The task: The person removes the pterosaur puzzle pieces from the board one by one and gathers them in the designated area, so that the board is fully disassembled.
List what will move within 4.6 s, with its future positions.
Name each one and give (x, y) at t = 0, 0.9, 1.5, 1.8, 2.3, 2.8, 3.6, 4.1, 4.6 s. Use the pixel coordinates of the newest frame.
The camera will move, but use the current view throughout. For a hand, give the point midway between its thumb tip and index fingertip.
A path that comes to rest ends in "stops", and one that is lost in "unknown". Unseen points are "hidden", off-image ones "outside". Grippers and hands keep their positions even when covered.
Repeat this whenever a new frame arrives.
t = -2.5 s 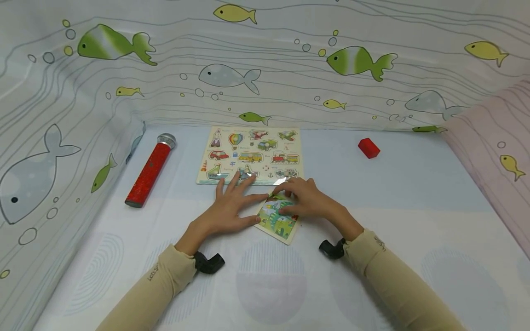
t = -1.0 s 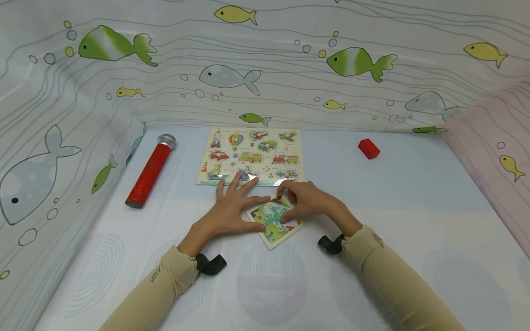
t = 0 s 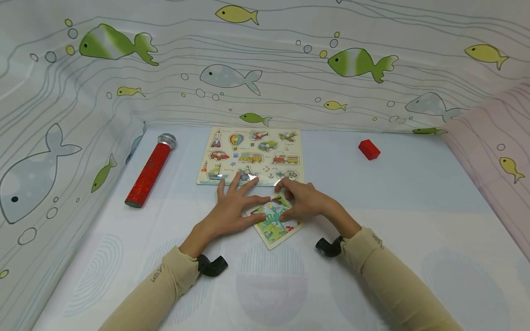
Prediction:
green and brown corner puzzle piece: (279, 201) (278, 201) (278, 202) (278, 202) (274, 203) (272, 203) (272, 199) (298, 187) (317, 177)
right hand: (274, 208) (274, 204) (273, 204) (275, 206) (270, 205) (269, 205) (269, 198) (296, 184) (314, 173)

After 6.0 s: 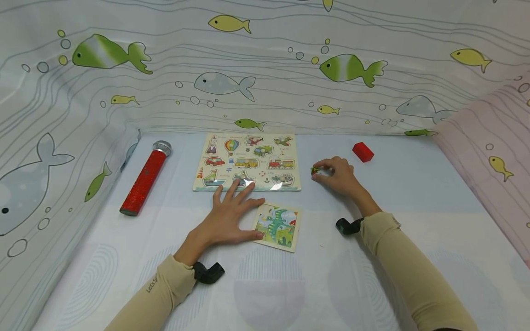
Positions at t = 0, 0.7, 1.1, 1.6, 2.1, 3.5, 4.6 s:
right hand: (310, 173) (305, 170) (297, 181) (280, 222) (276, 227) (267, 213) (267, 214)

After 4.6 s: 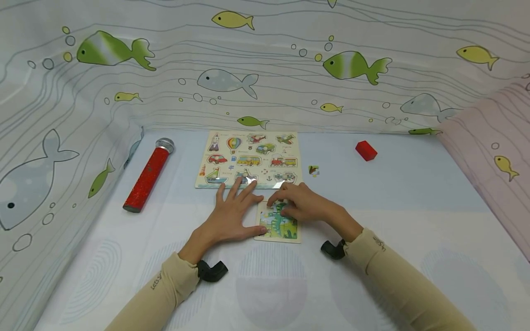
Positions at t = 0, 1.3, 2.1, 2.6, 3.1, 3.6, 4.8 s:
teal and white edge puzzle piece: (278, 208) (278, 206) (297, 196) (324, 181) (330, 172) stops
right hand: (269, 211) (272, 207) (292, 193) (321, 178) (327, 168) stops

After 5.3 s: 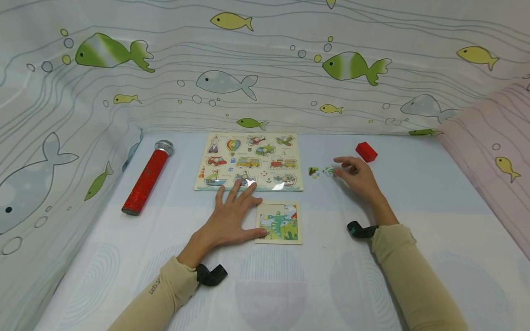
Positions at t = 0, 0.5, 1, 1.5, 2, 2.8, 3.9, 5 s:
pale blue corner puzzle piece with red spot: (291, 211) (291, 211) (291, 211) (291, 211) (291, 211) (292, 207) (318, 183) (348, 175)
right hand: (331, 165) (314, 174) (287, 203) (283, 217) (283, 219) (284, 210) (312, 182) (345, 171)

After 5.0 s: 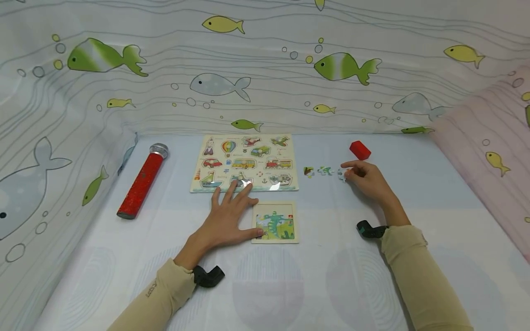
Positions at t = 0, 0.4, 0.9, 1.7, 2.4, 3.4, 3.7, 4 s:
right hand: (339, 170) (341, 168) (338, 171) (338, 171) (344, 162) (278, 195) (264, 212) (260, 221)

